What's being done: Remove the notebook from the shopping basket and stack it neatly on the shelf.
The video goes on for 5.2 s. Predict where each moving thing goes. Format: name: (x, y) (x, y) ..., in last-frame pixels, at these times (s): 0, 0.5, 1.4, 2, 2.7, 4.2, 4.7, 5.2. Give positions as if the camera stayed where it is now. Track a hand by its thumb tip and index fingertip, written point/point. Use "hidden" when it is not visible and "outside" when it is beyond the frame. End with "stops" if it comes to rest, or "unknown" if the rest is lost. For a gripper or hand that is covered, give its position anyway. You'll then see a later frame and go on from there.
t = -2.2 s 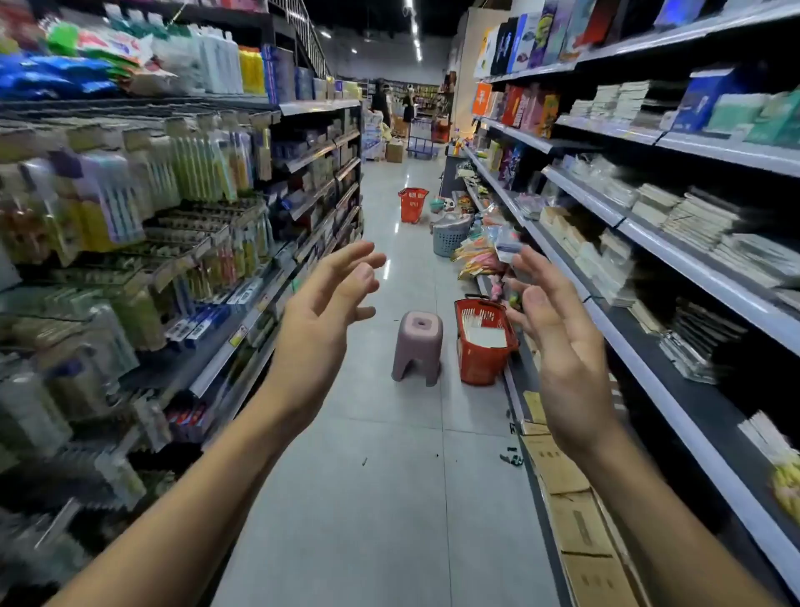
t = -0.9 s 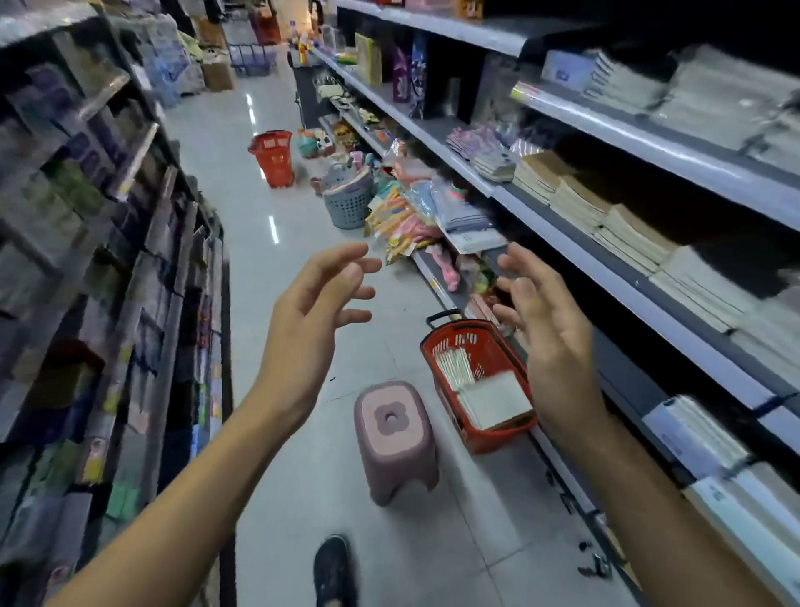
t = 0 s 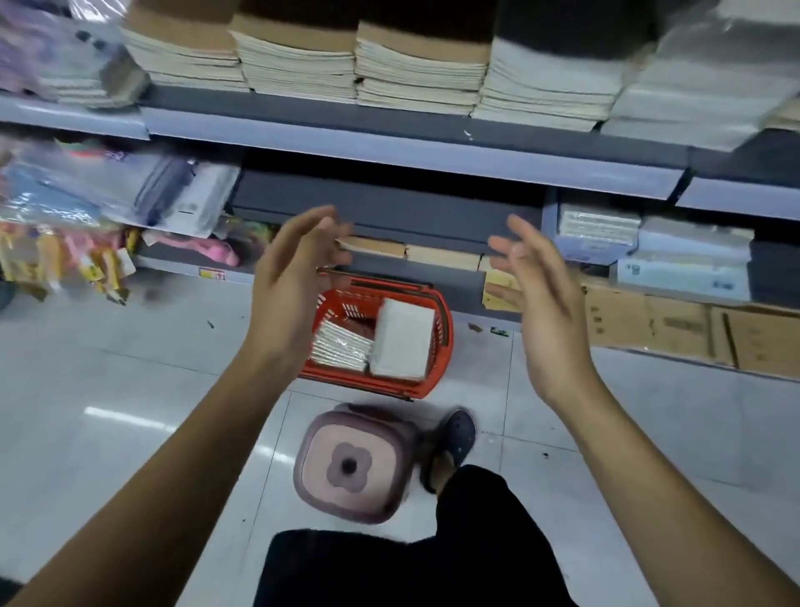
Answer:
white spiral notebook: (404, 339) (404, 339) (401, 344) (380, 322) (434, 260) (468, 199) stops
white spiral notebook: hidden hidden hidden (419, 346) (419, 346) (419, 346) (421, 345) (441, 322)
left hand: (324, 225)/(335, 215) (350, 282)/(356, 275) (376, 340)/(380, 334) (347, 337)/(357, 318) (396, 271)/(403, 250) (390, 285)/(393, 281) (381, 341)/(379, 338) (379, 340)/(388, 318)
right hand: (512, 246)/(506, 217) (404, 283)/(410, 271) (410, 344)/(410, 353) (394, 342)/(393, 324) (448, 280)/(448, 266) (421, 305)/(423, 303) (406, 347)/(414, 348) (423, 336)/(426, 321)

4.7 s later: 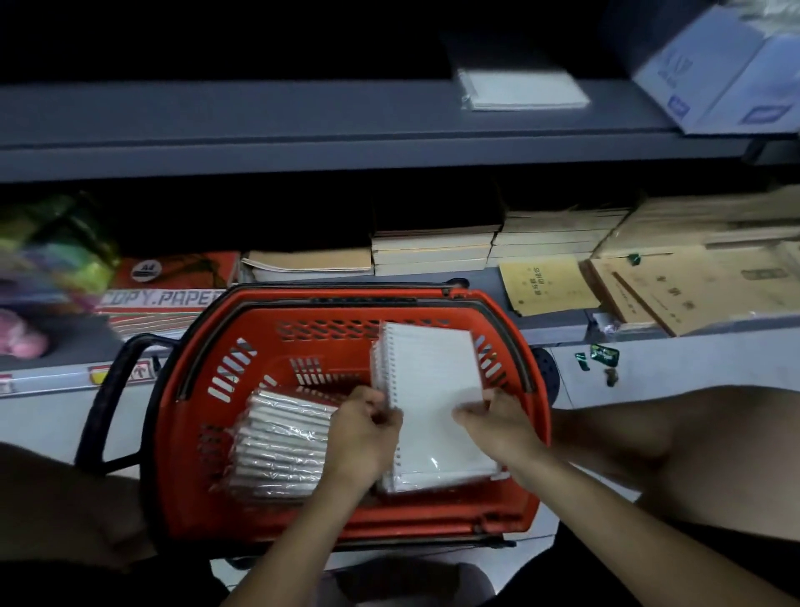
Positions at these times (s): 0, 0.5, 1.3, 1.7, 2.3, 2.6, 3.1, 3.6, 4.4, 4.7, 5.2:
white spiral notebook: (438, 404) (485, 342) (530, 160) (517, 86) (509, 66) (515, 52) stops
white spiral notebook: hidden (424, 368) (424, 368) (424, 368) (424, 368) (424, 368) (424, 368) (433, 410) (485, 289) (503, 242) (531, 133)
left hand: (395, 410)/(391, 405) (419, 401)/(420, 339) (470, 178)/(463, 135) (490, 69)/(475, 68) (490, 73)/(473, 59) (483, 70)/(466, 45) (414, 272)/(411, 255) (394, 401)/(390, 398) (432, 313)/(430, 237) (447, 286)/(445, 203) (478, 151)/(482, 101)
right hand: (452, 407)/(464, 406) (533, 353)/(529, 313) (628, 174)/(616, 147) (609, 67)/(606, 78) (575, 75)/(594, 67) (594, 62)/(605, 57) (498, 309)/(500, 307) (453, 402)/(466, 408) (562, 314)/(544, 266) (592, 281)/(594, 235) (621, 140)/(609, 107)

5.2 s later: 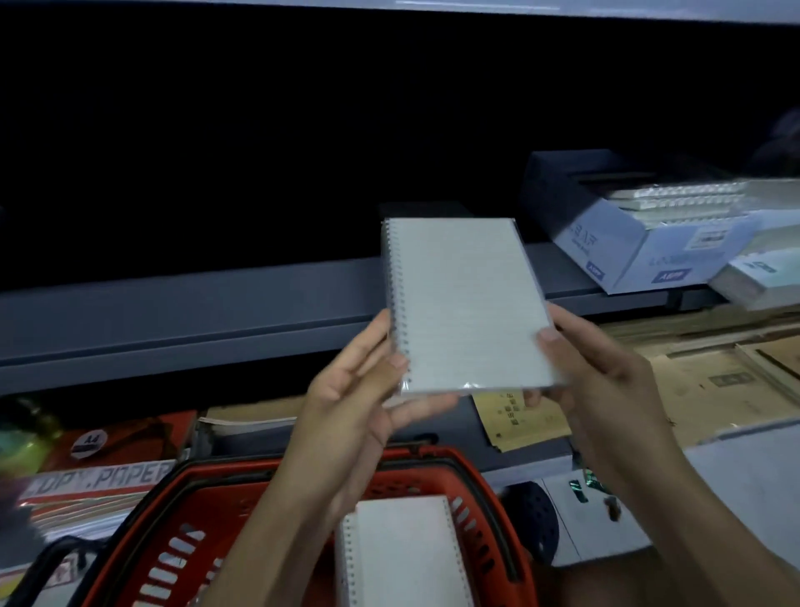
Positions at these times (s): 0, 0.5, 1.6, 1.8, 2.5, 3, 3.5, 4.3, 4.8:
white spiral notebook: (469, 304) (452, 250) (447, 229) (447, 229) (447, 229) (447, 229) (447, 229) (447, 229) hidden
white spiral notebook: (408, 554) (408, 554) (408, 554) (408, 554) outside outside (399, 480) (436, 369) (444, 246)
left hand: (406, 359)/(408, 308) (409, 259)/(399, 246) (379, 304)/(367, 290) (362, 435)/(354, 422) (365, 593)/(362, 561) (344, 563)/(354, 522) (337, 502)/(332, 436) (353, 409)/(355, 359) (398, 250)/(390, 245)
right hand: (541, 335)/(523, 307) (511, 246)/(507, 246) (470, 327)/(467, 320) (414, 473)/(412, 473) outside (445, 596)/(435, 593) (477, 502)/(466, 431) (521, 427)/(521, 352) (502, 263)/(501, 255)

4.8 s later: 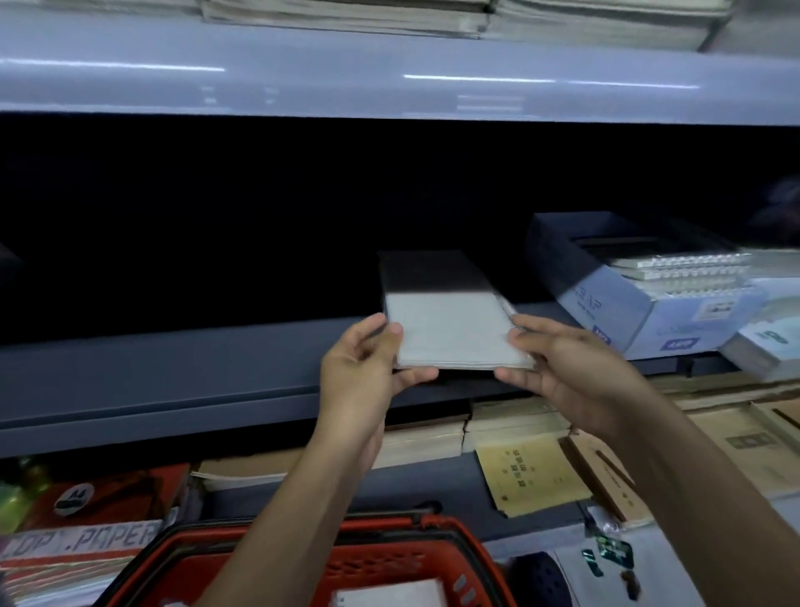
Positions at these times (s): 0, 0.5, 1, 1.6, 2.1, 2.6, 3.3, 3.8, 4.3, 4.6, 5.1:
white spiral notebook: (448, 313) (448, 297) (445, 281) (448, 273) (448, 273) (448, 273) (448, 273) (448, 273) hidden hidden hidden
white spiral notebook: (390, 594) (390, 594) (390, 594) outside outside outside (394, 504) (438, 406) (449, 300) (452, 299) (448, 273)
left hand: (401, 323)/(393, 314) (418, 330)/(404, 318) (414, 312)/(395, 296) outside outside outside outside/(283, 548) (352, 486)/(347, 428) (406, 309)/(391, 294) (420, 340)/(402, 317) (416, 307)/(396, 285)
right hand: (507, 334)/(505, 322) (528, 328)/(526, 321) (525, 308)/(526, 293) outside outside outside (476, 590)/(457, 500) (525, 473)/(514, 424) (517, 313)/(513, 314) (523, 341)/(533, 329) (520, 299)/(534, 287)

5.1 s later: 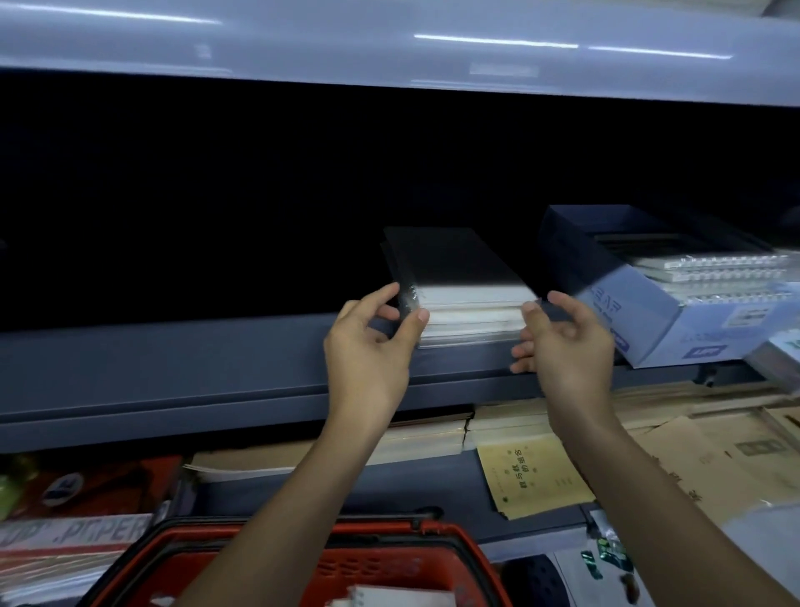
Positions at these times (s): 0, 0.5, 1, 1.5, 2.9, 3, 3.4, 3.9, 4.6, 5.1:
white spiral notebook: (402, 597) (402, 597) outside outside (471, 406) (473, 358) (453, 274) (454, 265) stops
left hand: (419, 306)/(398, 281) (365, 456)/(355, 435) outside outside (389, 461)/(387, 401) (397, 401)/(392, 344) (403, 277)/(408, 282) (427, 310)/(409, 289) (360, 439)/(350, 406) outside
right hand: (533, 300)/(548, 288) (439, 489)/(452, 452) outside outside (565, 491)/(549, 449) (565, 422)/(545, 389) (525, 264)/(510, 291) (505, 295)/(531, 280) (467, 454)/(485, 412) outside

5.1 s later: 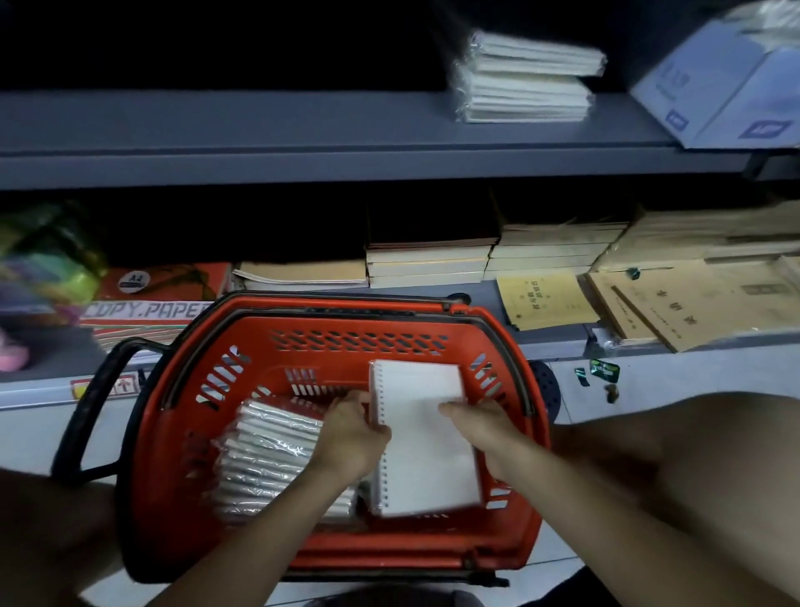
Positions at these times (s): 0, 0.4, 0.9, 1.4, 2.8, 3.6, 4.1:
white spiral notebook: (425, 436) (422, 441) (445, 392) (489, 235) (521, 24) (519, 14) (519, 14)
white spiral notebook: hidden hidden (421, 421) (421, 421) (421, 421) (421, 421) (422, 439)
left hand: (384, 426)/(383, 405) (388, 423)/(386, 404) (392, 380)/(379, 342) (384, 272)/(388, 204) (490, 37)/(476, 21) (415, 170)/(408, 161) (391, 439)/(385, 416)
right hand: (441, 409)/(444, 414) (445, 439)/(448, 438) (481, 406)/(477, 400) (577, 273)/(574, 225) (603, 63)/(614, 54) (487, 212)/(487, 205) (442, 433)/(440, 430)

